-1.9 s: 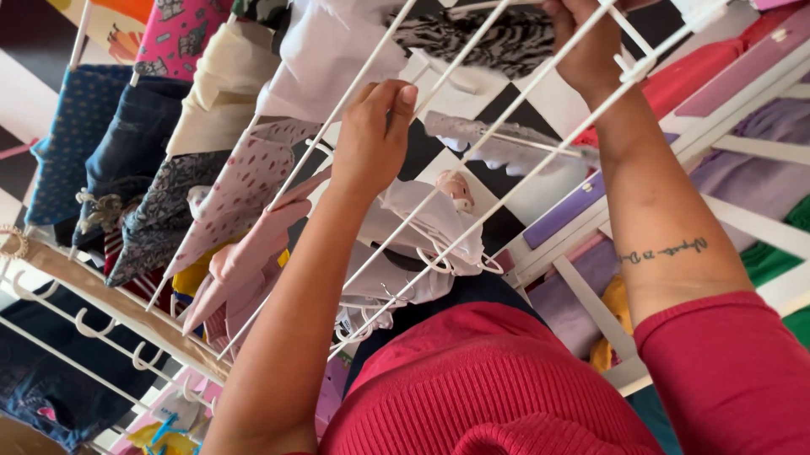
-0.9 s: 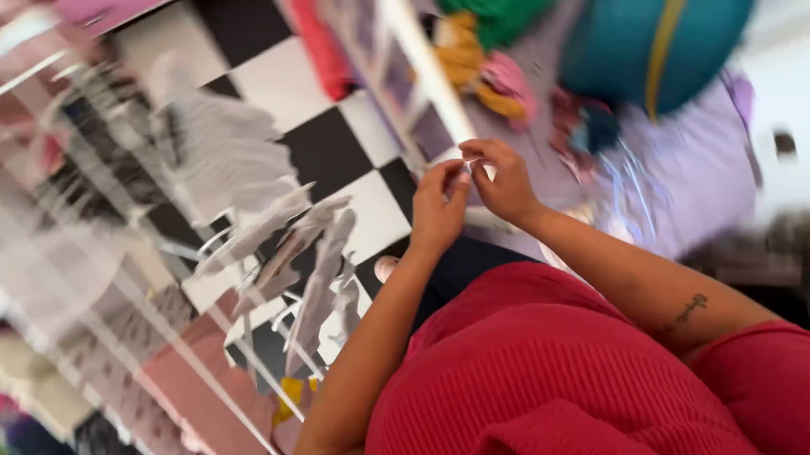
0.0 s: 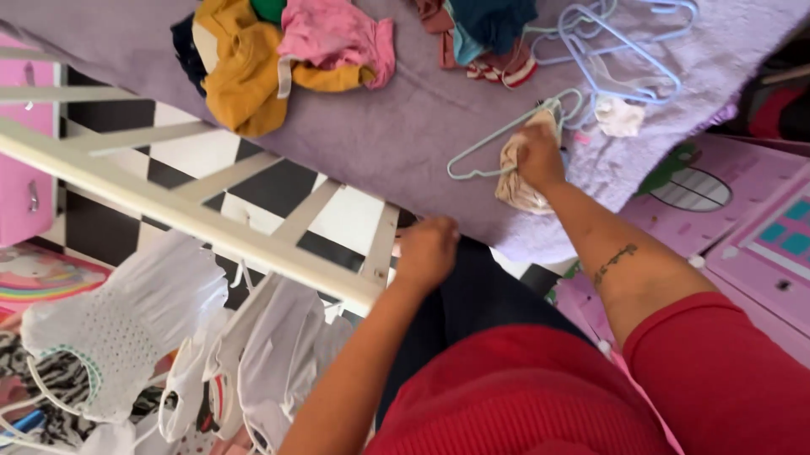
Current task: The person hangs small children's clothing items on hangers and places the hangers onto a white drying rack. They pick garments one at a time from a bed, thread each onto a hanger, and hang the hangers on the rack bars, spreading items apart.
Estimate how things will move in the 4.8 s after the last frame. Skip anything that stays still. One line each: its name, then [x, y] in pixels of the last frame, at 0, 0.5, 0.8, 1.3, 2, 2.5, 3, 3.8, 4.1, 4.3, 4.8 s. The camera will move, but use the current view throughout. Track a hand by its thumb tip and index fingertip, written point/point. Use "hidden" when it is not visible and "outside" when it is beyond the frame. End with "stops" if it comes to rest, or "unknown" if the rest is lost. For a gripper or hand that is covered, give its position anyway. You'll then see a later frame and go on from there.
navy baby shirt with pink collar: [487, 23] [481, 12] [482, 89] [485, 116] [486, 101] [428, 89] [357, 126] [351, 192] [355, 246] [364, 273] [380, 287]
lavender plastic hanger: [620, 63] [620, 63] [620, 63] [620, 63] [620, 63] [623, 79] [731, 212] [376, 159] [352, 209] [372, 244] [470, 246]
left hand: [452, 232]/[452, 227] [480, 170]/[480, 169] [443, 119]/[460, 132] [475, 169]/[483, 136] [416, 114]/[433, 89] [386, 105]/[393, 81] [305, 99]/[306, 66] [286, 136]/[278, 105] [188, 162]/[148, 149] [204, 166]/[167, 158] [235, 269]/[190, 255]
right hand: [523, 146]/[518, 128] [498, 35]/[507, 36] [481, 218]/[481, 208] [521, 161]/[541, 114] [601, 106]/[595, 72] [608, 117]/[601, 91] [627, 331]/[587, 302] [451, 251]/[442, 243] [426, 286]/[401, 276] [453, 309]/[418, 297] [420, 304]/[407, 276]

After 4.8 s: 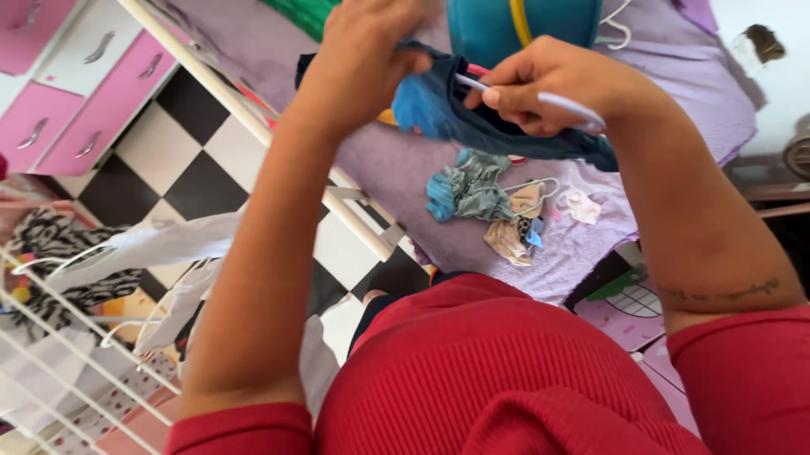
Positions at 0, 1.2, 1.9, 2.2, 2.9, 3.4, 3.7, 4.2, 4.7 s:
navy baby shirt with pink collar: [458, 111] [446, 121] [362, 153] [337, 242] [251, 197] [243, 224] [241, 217] [207, 299] [164, 287]
lavender plastic hanger: [506, 94] [402, 34] [170, 210] [191, 363] [136, 261] [110, 288] [96, 303] [72, 327] [38, 336]
white baby garment on hanger: [177, 307] [177, 307] [177, 307] [177, 307] [177, 307] [174, 309] [188, 317] [163, 303] [197, 305]
left hand: [430, 47]/[441, 16] [319, 59]/[313, 45] [179, 244]/[164, 229] [215, 352]/[200, 346] [107, 375]/[105, 372] [77, 357]/[63, 362] [102, 320]/[70, 313] [71, 340]/[54, 339] [85, 330]/[105, 328]
right hand: [485, 96]/[472, 110] [544, 63]/[533, 42] [345, 167]/[340, 159] [282, 299]/[282, 289] [175, 237]/[179, 231] [177, 237]/[172, 238] [178, 234]/[175, 239] [128, 306]/[124, 310] [127, 305]/[113, 307]

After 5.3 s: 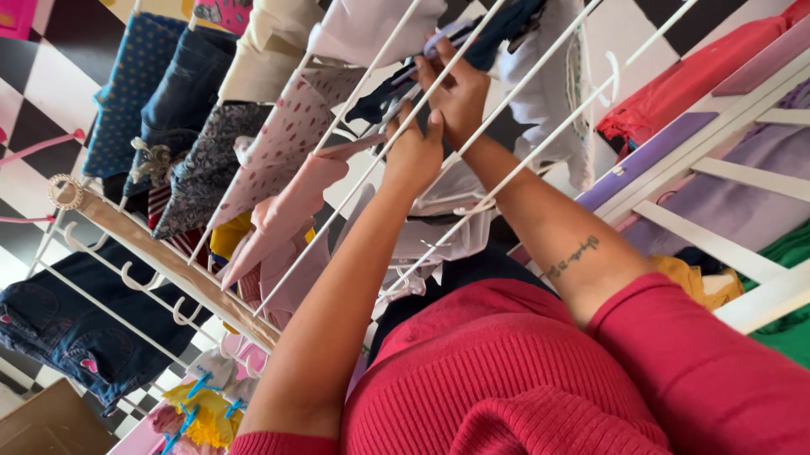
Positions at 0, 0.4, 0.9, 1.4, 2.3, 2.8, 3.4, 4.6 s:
navy baby shirt with pink collar: [475, 48] [501, 54] [496, 74] [486, 70] [474, 63] stops
lavender plastic hanger: [437, 48] [450, 73] [460, 72] [467, 69] hidden hidden [450, 59] [450, 59]
light blue patterned baby shirt: [554, 381] [554, 381] [554, 381] [554, 381] [554, 381] [554, 381] outside outside
white knit dress on hanger: [551, 95] [551, 95] [551, 95] [561, 76] [555, 100] stops
left hand: [441, 117]/[409, 101] [414, 62]/[416, 46] [456, 75]/[449, 64] [464, 66]/[454, 59] [562, 431]/[566, 418] [540, 449]/[541, 442] [588, 423]/[560, 399] outside
right hand: [420, 62]/[428, 34] [430, 90]/[437, 59] [460, 115]/[461, 84] [609, 123]/[630, 101] outside/[595, 452] [528, 410]/[530, 408] outside outside

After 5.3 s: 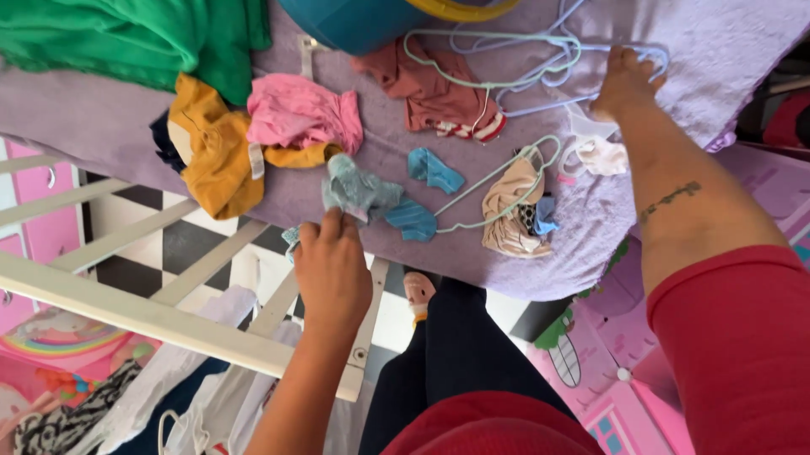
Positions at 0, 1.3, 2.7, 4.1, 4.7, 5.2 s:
light blue patterned baby shirt: [358, 192] [106, 412] [160, 92] [316, 415] [295, 399] outside
lavender plastic hanger: [589, 78] [378, 371] outside [289, 450] [335, 454] outside
left hand: [347, 255]/[348, 221] outside [257, 240]/[245, 207] [215, 432]/[120, 435] [174, 453]/[156, 443] outside
right hand: [595, 107]/[618, 45] [416, 372]/[410, 351] outside [372, 452]/[357, 443] [385, 392]/[377, 373] outside

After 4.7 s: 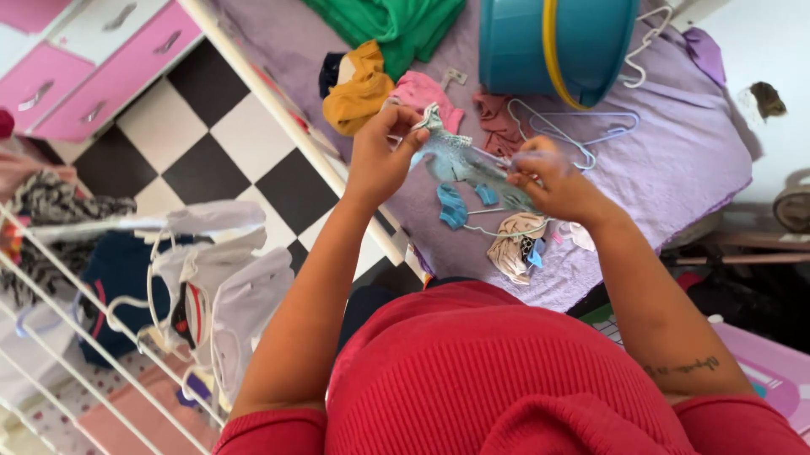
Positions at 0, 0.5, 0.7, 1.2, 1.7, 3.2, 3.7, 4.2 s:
light blue patterned baby shirt: [462, 162] [390, 244] [313, 293] [294, 176] [284, 220] [222, 194] [187, 306] [132, 351]
lavender plastic hanger: [513, 162] [297, 272] [191, 384] [209, 177] hidden [157, 221] [110, 301] [49, 405]
white baby garment on hanger: [184, 272] [184, 272] [184, 272] [184, 272] [216, 294] [242, 298] [228, 314] [180, 330]
left hand: [420, 127]/[411, 119] [250, 299]/[240, 288] [192, 396]/[177, 390] [158, 449]/[150, 441] [176, 248]/[151, 249] [204, 272]/[174, 266] [185, 287]/[178, 284] [89, 401]/[64, 403]
right hand: [515, 180]/[514, 170] [379, 222]/[375, 214] [293, 279]/[279, 275] [261, 155]/[259, 158] [255, 220]/[250, 216] [187, 190]/[189, 201] [165, 308]/[166, 312] [99, 362]/[94, 365]

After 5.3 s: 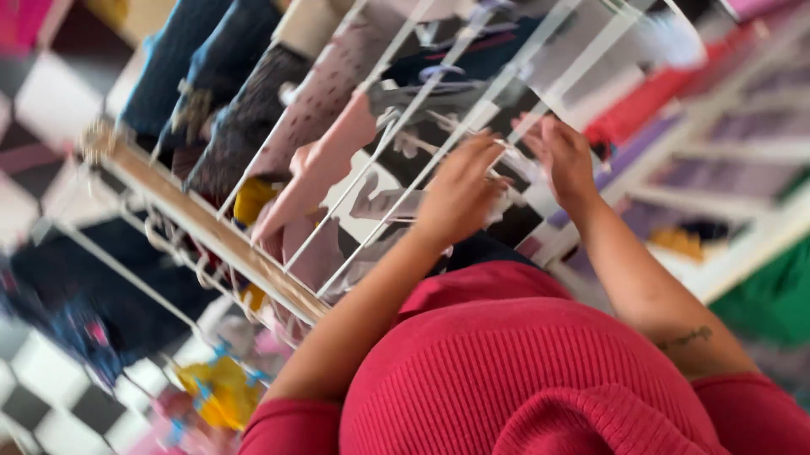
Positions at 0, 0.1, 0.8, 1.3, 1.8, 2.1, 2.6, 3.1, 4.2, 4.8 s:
red and white striped garment: hidden hidden outside [641, 443] outside outside outside outside outside outside
dusty pink garment: hidden hidden [626, 383] [626, 383] [658, 432] [618, 405] outside outside outside outside
left hand: [502, 189]/[500, 144] [562, 239]/[571, 170] [589, 412]/[598, 400] [583, 399]/[588, 397] [616, 396]/[597, 396] [630, 406]/[617, 400] outside outside outside [615, 407]/[623, 406]
right hand: [556, 126]/[531, 120] [612, 157]/[557, 139] [538, 426]/[534, 418] [590, 388]/[598, 387] [621, 450]/[629, 450] [563, 443]/[565, 441] [628, 444]/outside [628, 427]/[626, 410] outside [570, 436]/[578, 434]

